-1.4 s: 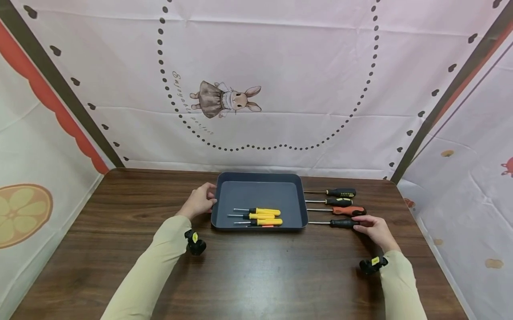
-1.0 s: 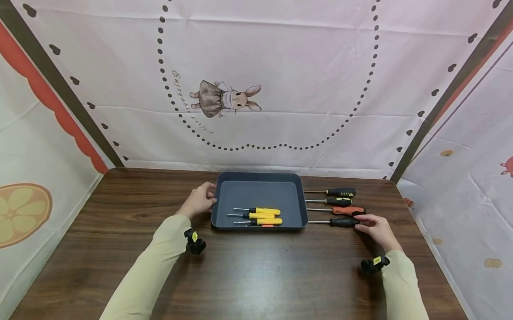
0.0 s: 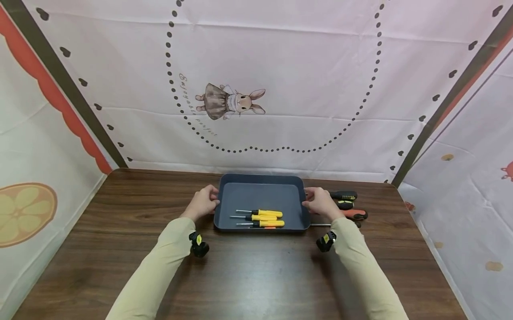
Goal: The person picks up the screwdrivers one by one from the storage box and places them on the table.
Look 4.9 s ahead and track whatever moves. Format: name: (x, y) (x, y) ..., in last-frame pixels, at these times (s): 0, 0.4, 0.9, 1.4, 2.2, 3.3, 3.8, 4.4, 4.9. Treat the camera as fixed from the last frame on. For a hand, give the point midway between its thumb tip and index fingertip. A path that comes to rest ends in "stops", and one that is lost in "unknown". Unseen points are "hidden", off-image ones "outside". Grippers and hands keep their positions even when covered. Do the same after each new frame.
yellow-handled screwdriver: (260, 212) (260, 212) (260, 212) (260, 212) (260, 212) (263, 208) (246, 200) (213, 192) (198, 184)
left hand: (209, 197) (210, 196) (210, 196) (218, 186) (257, 206) (256, 207) (238, 199) (205, 191) (191, 183)

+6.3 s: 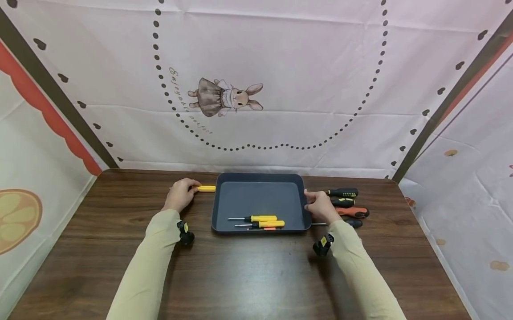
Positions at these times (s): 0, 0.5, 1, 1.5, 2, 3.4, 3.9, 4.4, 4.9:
yellow-handled screwdriver: (252, 219) (252, 219) (252, 219) (252, 219) (252, 219) (259, 218) (258, 218) (259, 217) (255, 204)
left hand: (190, 186) (191, 186) (192, 187) (194, 184) (211, 175) (254, 217) (254, 217) (255, 215) (249, 203)

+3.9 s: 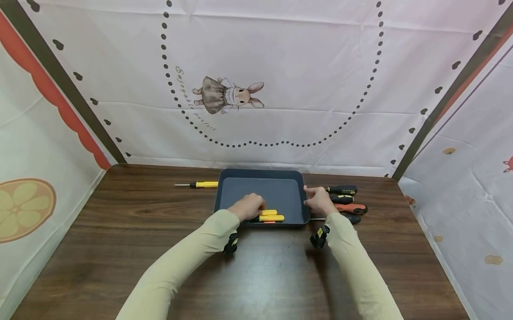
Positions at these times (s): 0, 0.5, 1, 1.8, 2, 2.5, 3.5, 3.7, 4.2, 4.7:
yellow-handled screwdriver: (259, 212) (259, 212) (255, 199) (213, 187) (206, 186) (194, 189) (197, 193) stops
left hand: (254, 212) (256, 209) (250, 198) (208, 186) (201, 185) (189, 186) (193, 191) stops

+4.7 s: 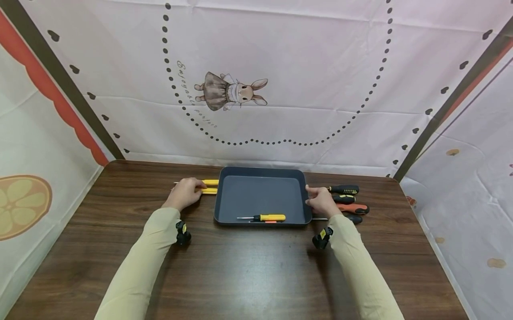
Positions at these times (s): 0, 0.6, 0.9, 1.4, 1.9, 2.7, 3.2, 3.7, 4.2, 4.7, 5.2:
yellow-handled screwdriver: (261, 218) (261, 218) (261, 218) (261, 218) (261, 218) (261, 218) (265, 217) (265, 216) (261, 205) (243, 194) (219, 192)
left hand: (195, 189) (196, 190) (196, 190) (200, 186) (230, 185) (260, 210) (259, 217) (259, 217) (254, 205) (237, 193) (214, 191)

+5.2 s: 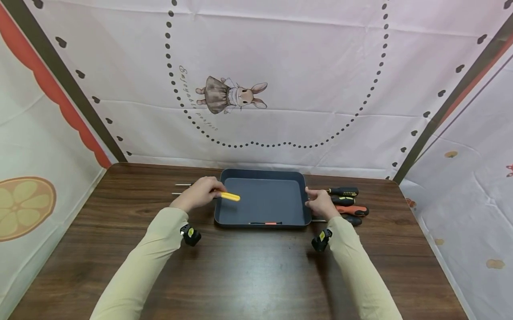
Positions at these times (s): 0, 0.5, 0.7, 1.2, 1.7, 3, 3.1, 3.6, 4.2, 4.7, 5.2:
yellow-handled screwdriver: (220, 194) (204, 193) (198, 194) (195, 197) (197, 201) stops
left hand: (215, 193) (199, 193) (193, 193) (189, 196) (193, 200) (194, 201) (193, 201) (209, 190) (256, 208) (257, 221) (255, 223)

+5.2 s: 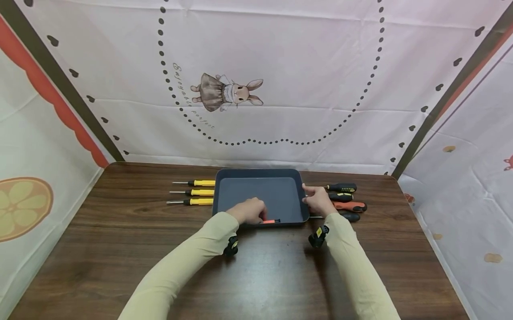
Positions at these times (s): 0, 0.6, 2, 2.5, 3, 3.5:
small orange and black screwdriver: (263, 222) (262, 221) (193, 199) (187, 205) (191, 210) (193, 212)
left hand: (253, 221) (251, 218) (188, 199) (181, 204) (184, 209) (186, 210)

